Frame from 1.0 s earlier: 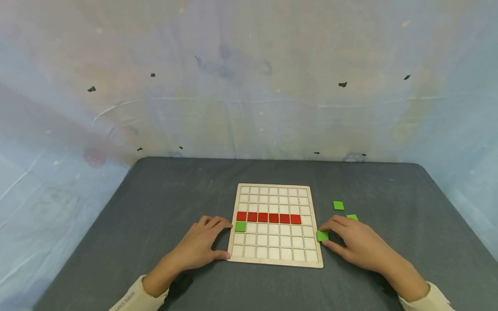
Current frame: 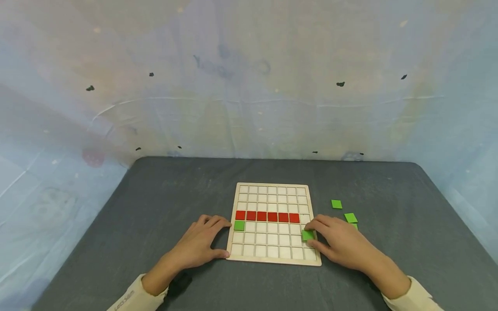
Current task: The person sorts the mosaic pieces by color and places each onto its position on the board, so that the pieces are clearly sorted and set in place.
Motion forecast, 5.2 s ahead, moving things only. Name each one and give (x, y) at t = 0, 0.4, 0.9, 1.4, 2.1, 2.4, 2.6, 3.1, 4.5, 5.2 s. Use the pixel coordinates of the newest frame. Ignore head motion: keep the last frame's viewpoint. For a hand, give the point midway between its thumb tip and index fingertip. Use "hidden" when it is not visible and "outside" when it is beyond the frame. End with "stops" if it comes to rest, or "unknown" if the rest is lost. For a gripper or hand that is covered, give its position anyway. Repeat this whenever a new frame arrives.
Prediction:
green square mosaic tile: (307, 235) (297, 236) (283, 228) (273, 215) (268, 220) (263, 224) (262, 222) (255, 222) (250, 225) (250, 225)
right hand: (303, 239) (293, 240) (279, 233) (270, 218) (264, 223) (258, 227) (257, 226) (251, 225) (246, 228) (246, 229)

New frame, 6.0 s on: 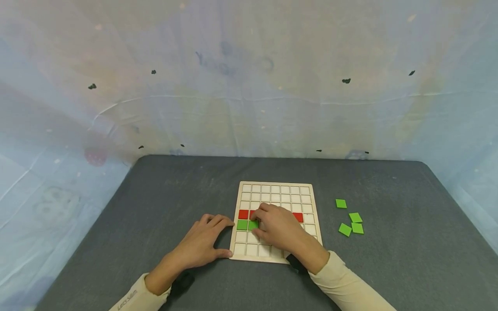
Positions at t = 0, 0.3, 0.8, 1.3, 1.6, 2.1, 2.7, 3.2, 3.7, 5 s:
right hand: (249, 229) (251, 227) (279, 225) (322, 226) (344, 226) (341, 232) stops

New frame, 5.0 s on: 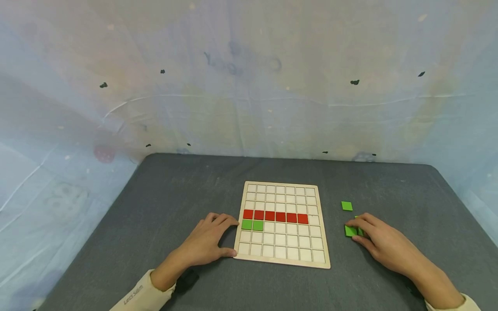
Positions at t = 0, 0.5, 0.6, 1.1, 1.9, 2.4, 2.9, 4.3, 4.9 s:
green square mosaic tile: (351, 231) (351, 229) (350, 229) (341, 226) (326, 228) (320, 229) (313, 228) (283, 214) (276, 220)
right hand: (347, 235) (347, 233) (346, 233) (336, 230) (322, 231) (315, 232) (309, 232) (279, 218) (271, 224)

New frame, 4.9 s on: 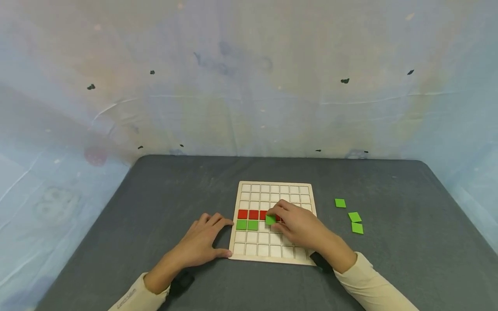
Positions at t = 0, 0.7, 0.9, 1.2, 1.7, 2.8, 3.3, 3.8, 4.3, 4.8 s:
right hand: (266, 224) (260, 228) (259, 230) (259, 228) (259, 228) (275, 227) (329, 228) (349, 229) (360, 226) (355, 232)

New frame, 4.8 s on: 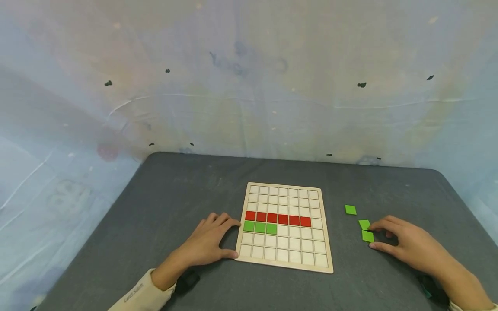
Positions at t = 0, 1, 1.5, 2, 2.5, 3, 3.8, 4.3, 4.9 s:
green square mosaic tile: (368, 236) (368, 236) (369, 237) (370, 236) (374, 230) (364, 232) (362, 229) (354, 230) (345, 230)
right hand: (365, 240) (364, 240) (364, 241) (368, 240) (371, 234) (361, 236) (358, 235) (351, 234) (342, 234)

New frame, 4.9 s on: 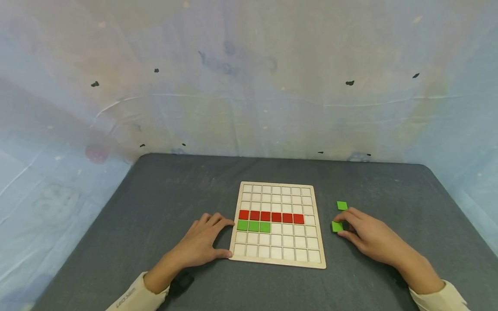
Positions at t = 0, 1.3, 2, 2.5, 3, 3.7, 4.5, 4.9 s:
green square mosaic tile: (337, 226) (320, 230) (309, 231) (303, 230) (298, 231) (292, 228) (293, 222) (282, 220)
right hand: (334, 230) (317, 232) (305, 234) (299, 233) (293, 234) (288, 231) (288, 226) (278, 224)

